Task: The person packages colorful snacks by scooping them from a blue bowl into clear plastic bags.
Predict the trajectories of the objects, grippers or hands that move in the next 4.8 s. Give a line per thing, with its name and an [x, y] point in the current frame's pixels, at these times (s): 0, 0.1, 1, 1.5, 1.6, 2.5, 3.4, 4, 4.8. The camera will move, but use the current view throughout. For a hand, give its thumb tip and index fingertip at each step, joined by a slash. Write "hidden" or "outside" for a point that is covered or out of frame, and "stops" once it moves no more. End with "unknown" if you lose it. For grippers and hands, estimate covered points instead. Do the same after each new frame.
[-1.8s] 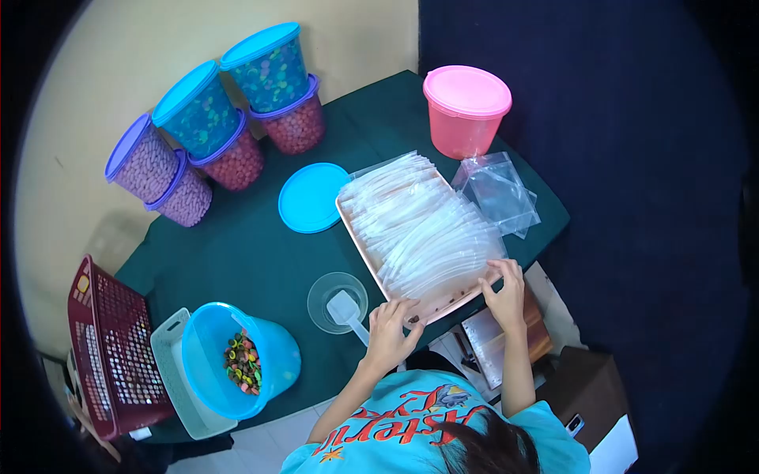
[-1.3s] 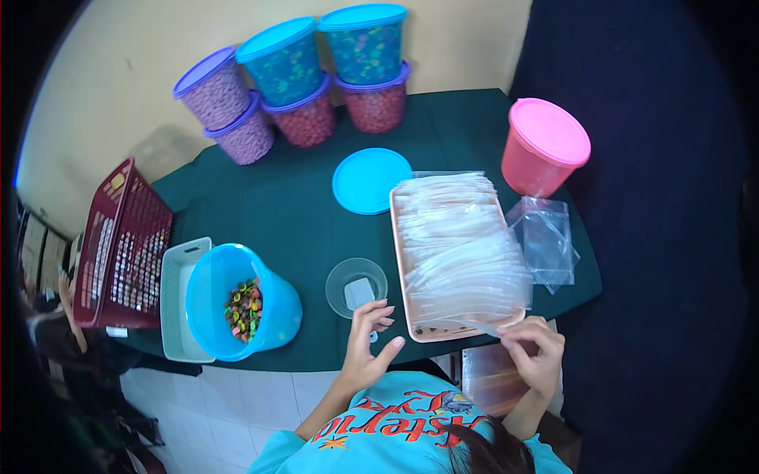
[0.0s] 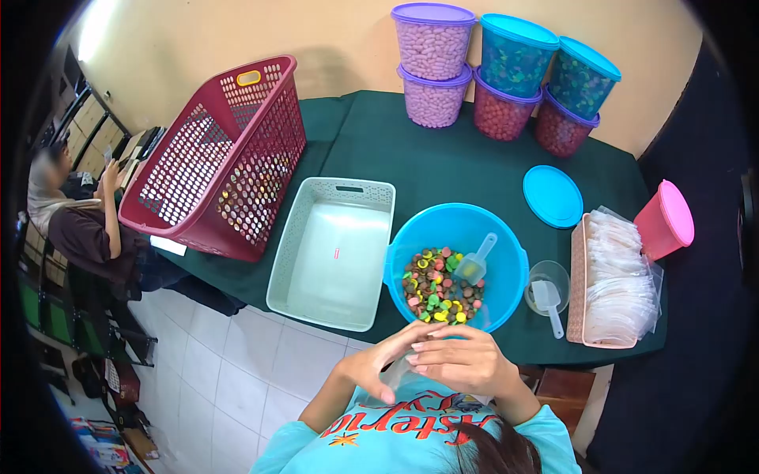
clear plastic zip bag: [409, 365] [389, 363] [392, 311] [423, 345] [440, 349] [466, 368] [381, 313] [380, 317] [442, 319]
translucent plastic scoop: [474, 263] [474, 263] [474, 263] [474, 263] [474, 263] [474, 263] [446, 299] [448, 291] [469, 279]
left hand: [389, 404]/[439, 329] [373, 407]/[424, 329] [318, 302]/[333, 289] [359, 331]/[346, 308] [365, 340]/[349, 310] [468, 406]/[461, 337] [371, 349]/[394, 286] [385, 352]/[384, 287] [478, 320]/[440, 273]
right hand: [430, 375]/[424, 366] [410, 371]/[403, 362] [440, 346]/[424, 341] [485, 365]/[480, 365] [497, 368]/[495, 366] [512, 376]/[508, 362] [457, 296]/[458, 292] [458, 272]/[456, 274] [488, 265]/[487, 240]

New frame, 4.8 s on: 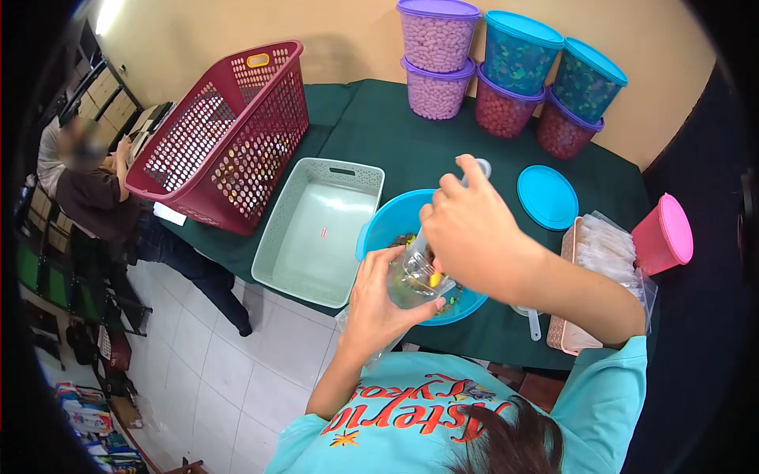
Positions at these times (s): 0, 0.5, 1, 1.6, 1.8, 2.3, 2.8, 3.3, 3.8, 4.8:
clear plastic zip bag: [401, 296] [356, 288] [353, 289] [350, 289] [351, 289] [385, 277] [398, 274] [362, 266] [360, 259] [442, 308]
translucent plastic scoop: [427, 257] [453, 221] [439, 259] [421, 269] [425, 268] [447, 223] [443, 230] [458, 212] [458, 250] [428, 263]
left hand: [437, 303]/[403, 250] [376, 311]/[354, 248] [353, 324]/[367, 259] [350, 325]/[367, 259] [352, 328]/[362, 259] [409, 297]/[386, 241] [433, 286]/[402, 229] [376, 284]/[373, 226] [372, 287]/[369, 219] [421, 277]/[429, 274]
right hand: [448, 246]/[449, 220] [483, 211]/[472, 199] [442, 253]/[441, 251] [430, 259]/[433, 256] [435, 257]/[440, 255] [467, 207]/[469, 207] [472, 213]/[470, 205] [479, 200]/[485, 199] [477, 257]/[482, 248] [472, 278]/[461, 274]

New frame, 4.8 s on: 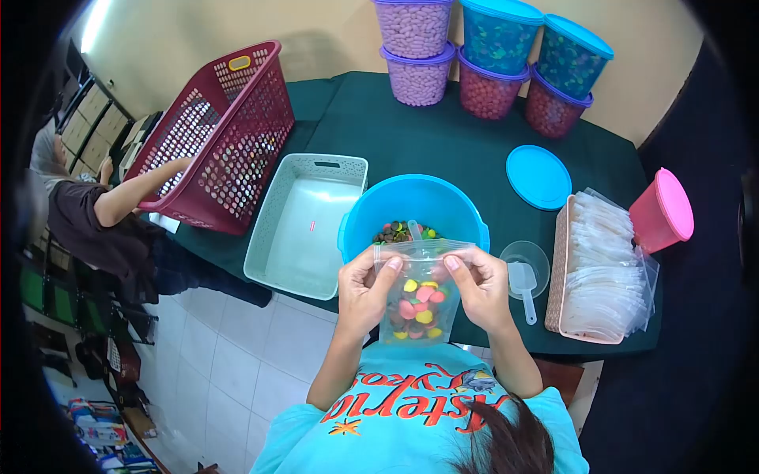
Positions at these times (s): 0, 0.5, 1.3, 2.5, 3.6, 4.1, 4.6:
clear plastic zip bag: [419, 294] [415, 312] [325, 315] hidden hidden hidden hidden
pale green plastic tray: [306, 224] [306, 224] [306, 224] [306, 224] [351, 145] [350, 137] [350, 137]
left hand: [395, 263]/[404, 259] [404, 286]/[406, 282] [306, 311]/[301, 309] [264, 213]/[256, 195] [394, 173]/[390, 169] [327, 193]/[356, 185] [336, 252]/[330, 256]
right hand: [449, 261]/[437, 258] [424, 289]/[422, 286] [356, 308]/[358, 305] [380, 285]/[382, 274] [386, 297]/[386, 292] [386, 292]/[388, 289] [426, 311]/[422, 324]

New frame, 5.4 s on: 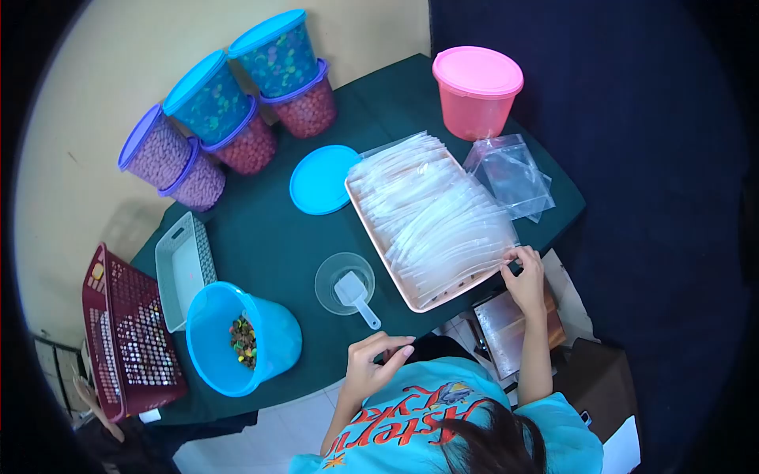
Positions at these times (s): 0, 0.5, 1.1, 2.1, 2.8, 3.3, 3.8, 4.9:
clear plastic zip bag: hidden [462, 261] [302, 333] [185, 360] [202, 371] [192, 351] [182, 360] [175, 344]
left hand: [408, 351]/[409, 340] [395, 344]/[395, 334] [321, 379]/[325, 335] [213, 419]/[193, 398] [182, 379]/[183, 374] [184, 373]/[186, 362] [180, 382]/[177, 373] [169, 363]/[170, 358]
right hand: [506, 266]/[510, 258] [514, 240]/[513, 236] [351, 377]/[338, 370] [217, 384]/[205, 380] [222, 369]/[223, 360] [207, 342]/[209, 334] [191, 348]/[195, 345] [183, 337]/[186, 335]

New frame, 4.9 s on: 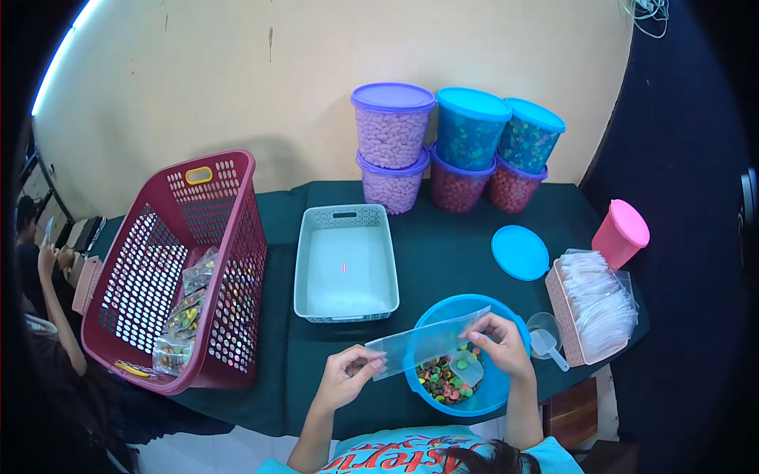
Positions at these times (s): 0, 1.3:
clear plastic zip bag: [428, 342] [382, 361]
left hand: [378, 363]/[380, 357] [419, 394]/[406, 331]
right hand: [470, 336]/[471, 336] [424, 360]/[426, 359]

